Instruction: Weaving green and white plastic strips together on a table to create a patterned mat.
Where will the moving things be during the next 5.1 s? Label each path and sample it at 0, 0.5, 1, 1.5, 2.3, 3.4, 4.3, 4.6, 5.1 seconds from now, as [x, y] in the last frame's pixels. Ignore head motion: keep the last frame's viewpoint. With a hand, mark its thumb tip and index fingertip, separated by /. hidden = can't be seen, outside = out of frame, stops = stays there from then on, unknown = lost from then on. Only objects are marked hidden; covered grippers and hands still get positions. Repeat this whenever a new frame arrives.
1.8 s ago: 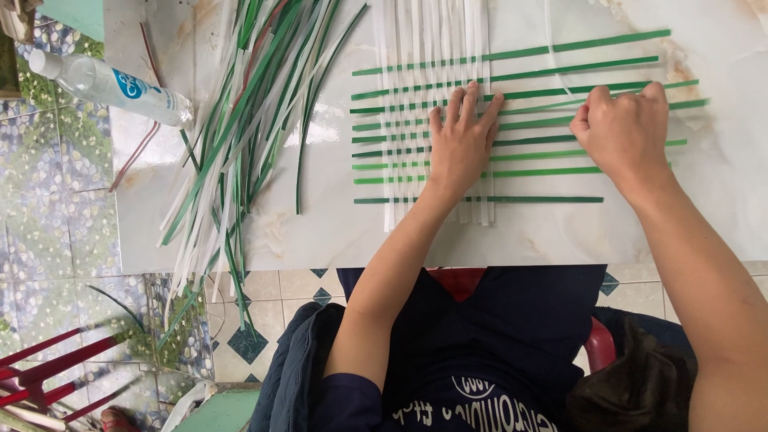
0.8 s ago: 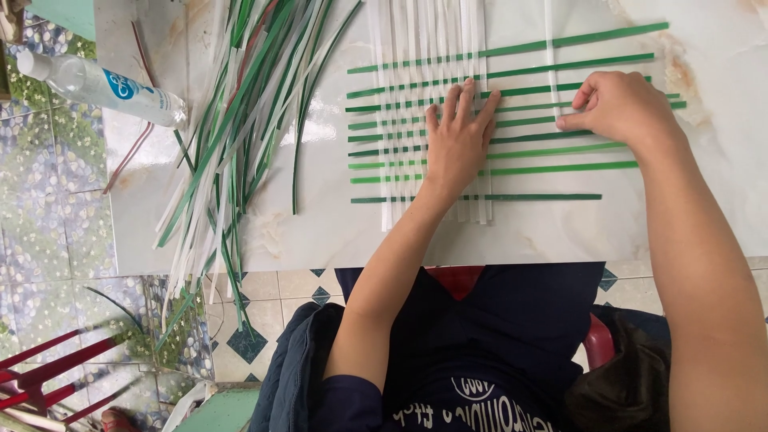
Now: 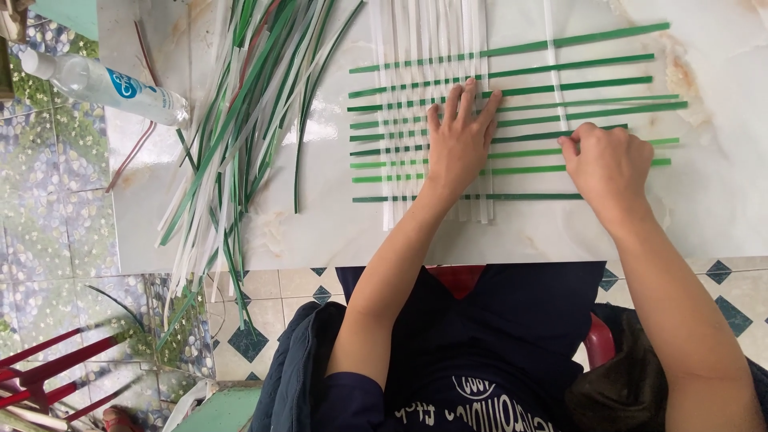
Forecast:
translucent white plastic strip: [554, 66] [551, 70] [549, 74] [550, 87] [552, 97] [547, 108] [501, 114] stops
right hand: [565, 138]/[579, 145] [563, 149]/[574, 154] [550, 154]/[571, 154] [558, 155]/[583, 155] [564, 175]/[575, 179] [542, 175]/[551, 122] [502, 186]/[505, 128] [499, 186]/[498, 128] [498, 189]/[499, 132]

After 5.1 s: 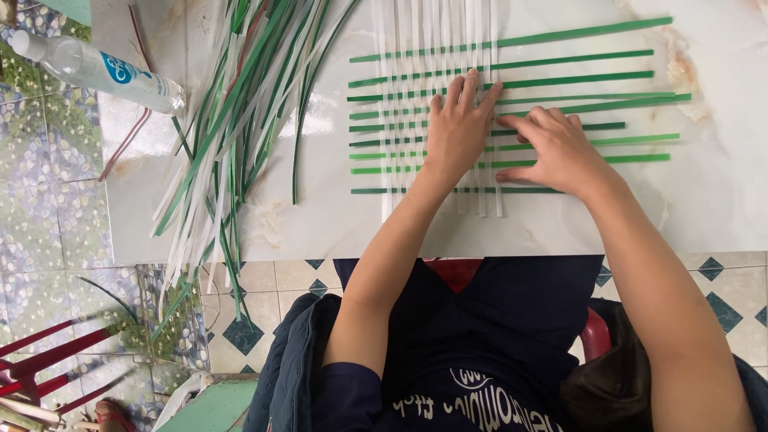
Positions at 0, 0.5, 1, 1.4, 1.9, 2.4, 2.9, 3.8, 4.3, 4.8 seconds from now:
left hand: [488, 109]/[496, 84] [472, 119]/[495, 83] [471, 118]/[494, 81] [467, 117]/[488, 82] [420, 196]/[436, 151] [422, 188]/[433, 158] [410, 170]/[428, 145] [400, 219]/[401, 179] [400, 226]/[400, 193] [398, 221]/[400, 193]
right hand: [498, 182]/[499, 125] [495, 179]/[499, 117] [493, 180]/[495, 113] [492, 180]/[496, 115] [504, 200]/[506, 143] [504, 195]/[500, 145] [510, 186]/[500, 145] [399, 196]/[402, 139] [394, 197]/[399, 135] [394, 202]/[399, 136]

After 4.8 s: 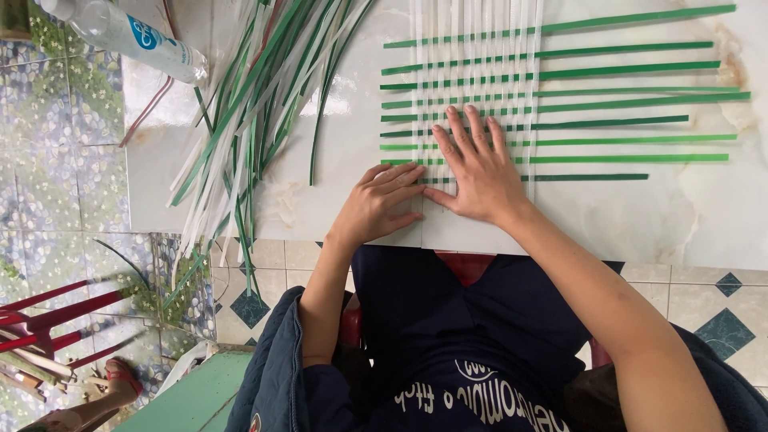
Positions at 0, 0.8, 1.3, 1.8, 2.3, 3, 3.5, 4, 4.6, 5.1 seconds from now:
left hand: [423, 214]/[428, 186] [423, 210]/[427, 185] [424, 208]/[426, 187] [414, 139]/[400, 102] [428, 125]/[413, 96] [449, 170]/[427, 110] [452, 206]/[461, 187] [457, 213]/[463, 187] stops
right hand: [421, 195]/[432, 126] [422, 194]/[432, 128] [424, 188]/[431, 128] [421, 189]/[437, 128] [458, 137]/[485, 84] [471, 139]/[505, 77] [458, 198]/[464, 134] [459, 197]/[462, 135] [457, 205]/[456, 131] [456, 208]/[456, 128]

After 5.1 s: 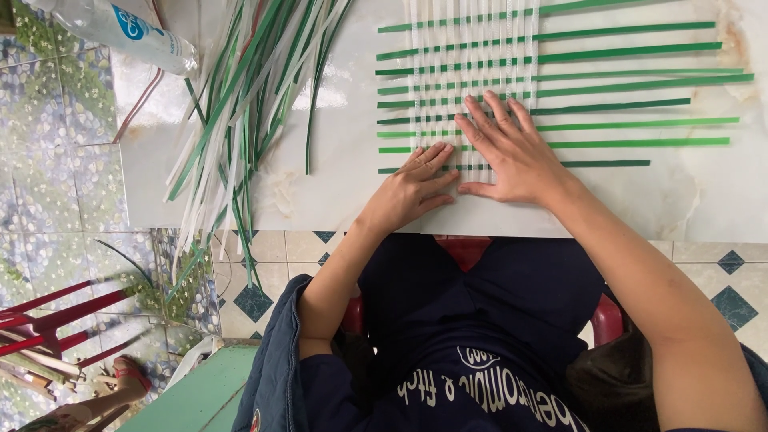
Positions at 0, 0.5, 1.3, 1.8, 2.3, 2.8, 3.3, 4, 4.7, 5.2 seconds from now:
left hand: [455, 199]/[461, 173] [457, 198]/[460, 174] [468, 193]/[473, 175] [466, 193]/[475, 179] [464, 193]/[474, 183] [464, 194]/[473, 186] [466, 195]/[470, 163] [476, 198]/[493, 180] stops
right hand: [454, 194]/[452, 112] [462, 176]/[464, 108] [470, 190]/[472, 117] [474, 182]/[475, 118] [475, 177]/[475, 118] [480, 182]/[477, 118] [485, 191]/[479, 116] [496, 171]/[481, 124] [488, 170]/[480, 122] [486, 172]/[480, 121]

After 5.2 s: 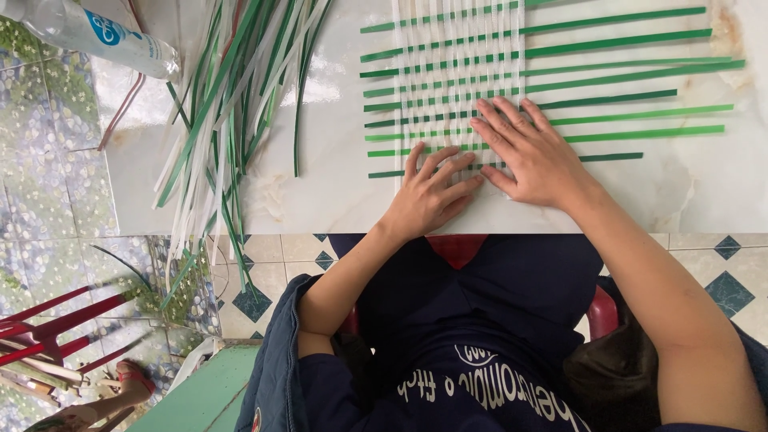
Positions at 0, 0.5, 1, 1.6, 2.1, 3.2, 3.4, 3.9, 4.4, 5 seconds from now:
left hand: [469, 195]/[479, 182] [470, 195]/[482, 185] [467, 195]/[483, 182] [442, 161]/[452, 127] [426, 137]/[407, 98] [381, 109]/[381, 105] [385, 109]/[385, 105] [392, 103]/[386, 98] [394, 59]/[396, 43] [396, 55]/[395, 43]
right hand: [476, 173]/[469, 120] [482, 175]/[468, 124] [487, 167]/[470, 123] [506, 160]/[502, 112] [490, 157]/[500, 103] [475, 119]/[495, 59] stops

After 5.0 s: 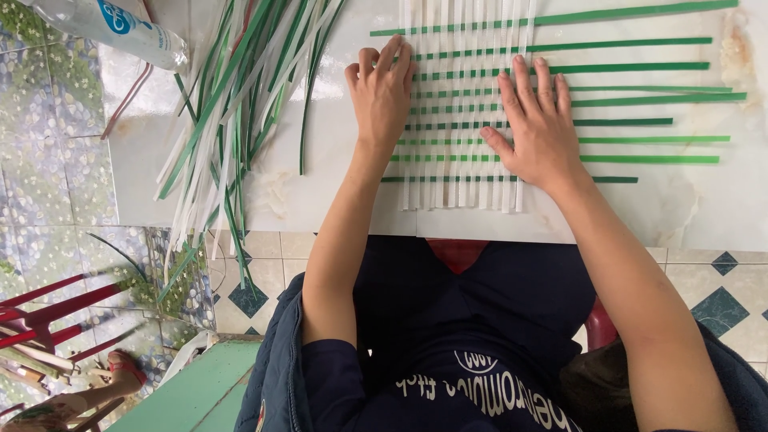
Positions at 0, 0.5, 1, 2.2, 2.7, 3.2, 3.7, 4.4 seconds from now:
left hand: [405, 62]/[405, 50] [406, 63]/[408, 46] [411, 62]/[396, 39] [402, 101]/[400, 37] [404, 101]/[393, 35] [401, 82]/[415, 48] [404, 80]/[419, 44] [406, 65]/[417, 21]

